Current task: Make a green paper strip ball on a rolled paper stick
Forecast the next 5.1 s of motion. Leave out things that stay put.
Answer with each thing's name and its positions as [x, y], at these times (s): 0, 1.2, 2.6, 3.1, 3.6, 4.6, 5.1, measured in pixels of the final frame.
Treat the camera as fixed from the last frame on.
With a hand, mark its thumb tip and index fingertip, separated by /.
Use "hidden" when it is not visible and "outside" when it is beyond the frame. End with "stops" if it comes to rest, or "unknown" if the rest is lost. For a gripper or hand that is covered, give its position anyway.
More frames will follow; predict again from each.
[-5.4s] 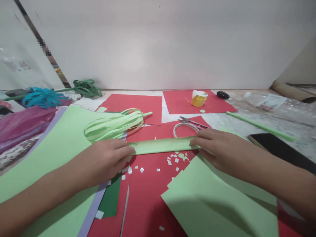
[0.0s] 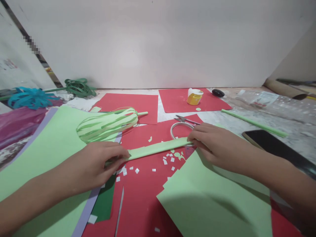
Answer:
rolled light green paper stick: [159, 148] [158, 148] [158, 149] [158, 148] [158, 148] [158, 153] [192, 215]
left hand: [123, 158]/[126, 164] [126, 160]/[129, 162] [124, 161]/[129, 164] [124, 155]/[128, 161] [126, 156]/[131, 156] [121, 157]/[111, 162] [103, 221]/[88, 236]
right hand: [199, 144]/[197, 149] [194, 144]/[193, 148] [193, 145]/[194, 150] [195, 144]/[191, 147] [192, 143]/[190, 149] [193, 153]/[206, 158] [269, 224]/[280, 232]

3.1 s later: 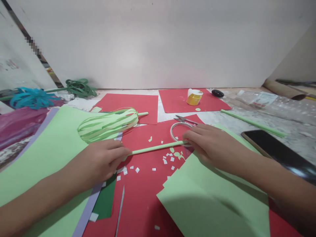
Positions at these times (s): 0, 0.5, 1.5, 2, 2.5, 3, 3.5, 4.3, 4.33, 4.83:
rolled light green paper stick: [158, 147] [158, 148] [158, 152] [191, 211] [196, 136] [193, 141] [184, 147] [196, 175] [197, 176] [220, 213]
left hand: [125, 155]/[128, 160] [127, 156]/[131, 156] [122, 157]/[112, 162] [106, 217]/[90, 232] [180, 95]/[185, 113] [147, 63]/[169, 83] [146, 79]/[159, 87] [153, 72]/[162, 85] [156, 73]/[165, 86] [152, 70]/[163, 80]
right hand: [194, 143]/[191, 147] [192, 143]/[190, 149] [192, 152]/[205, 157] [265, 220]/[276, 228] [223, 167]/[240, 192] [207, 159]/[218, 189] [197, 164]/[205, 195] [180, 134]/[190, 166] [181, 132]/[190, 163] [187, 134]/[200, 173]

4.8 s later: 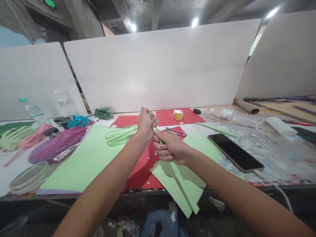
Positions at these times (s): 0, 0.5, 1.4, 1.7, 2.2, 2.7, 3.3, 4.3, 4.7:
rolled light green paper stick: [171, 161] [165, 125] [173, 127] [169, 131] [170, 134] [171, 134] [172, 138] [175, 140] [181, 142]
light green paper strip ball: [121, 136] [121, 136] [119, 129] [119, 132] [119, 135] [118, 135] [119, 135] [120, 136] [122, 140]
left hand: [144, 106]/[147, 111] [136, 89]/[141, 97] [142, 124]/[143, 123] [140, 126]/[143, 125] [141, 130]/[146, 129] [141, 132]/[147, 131] [144, 138]/[148, 137] [146, 138]/[148, 140] [148, 142]/[155, 142]
right hand: [155, 129]/[159, 142] [153, 113]/[159, 122] [163, 126]/[174, 133] [162, 130]/[174, 137] [162, 134]/[174, 140] [162, 135]/[174, 140] [161, 136]/[172, 145] [161, 140]/[171, 147] [157, 143]/[169, 151]

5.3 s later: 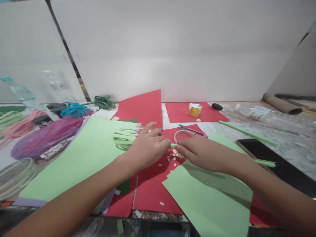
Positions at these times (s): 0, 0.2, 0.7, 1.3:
right hand: [175, 146]/[189, 157] [178, 148]/[188, 156] [181, 152]/[183, 153] [183, 152]/[182, 151]

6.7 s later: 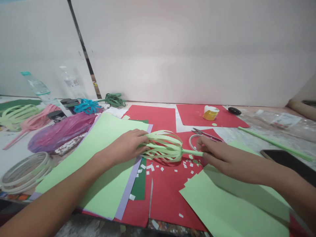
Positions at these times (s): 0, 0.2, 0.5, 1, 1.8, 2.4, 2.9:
rolled light green paper stick: hidden hidden [212, 161] [218, 165] [205, 151] [213, 153] [210, 159]
light green paper strip ball: [160, 146] [159, 146] [160, 147] [158, 149] [154, 148] stops
left hand: [148, 147]/[148, 146] [147, 146]/[146, 146] [148, 145]/[148, 144] [151, 148]/[152, 146] stops

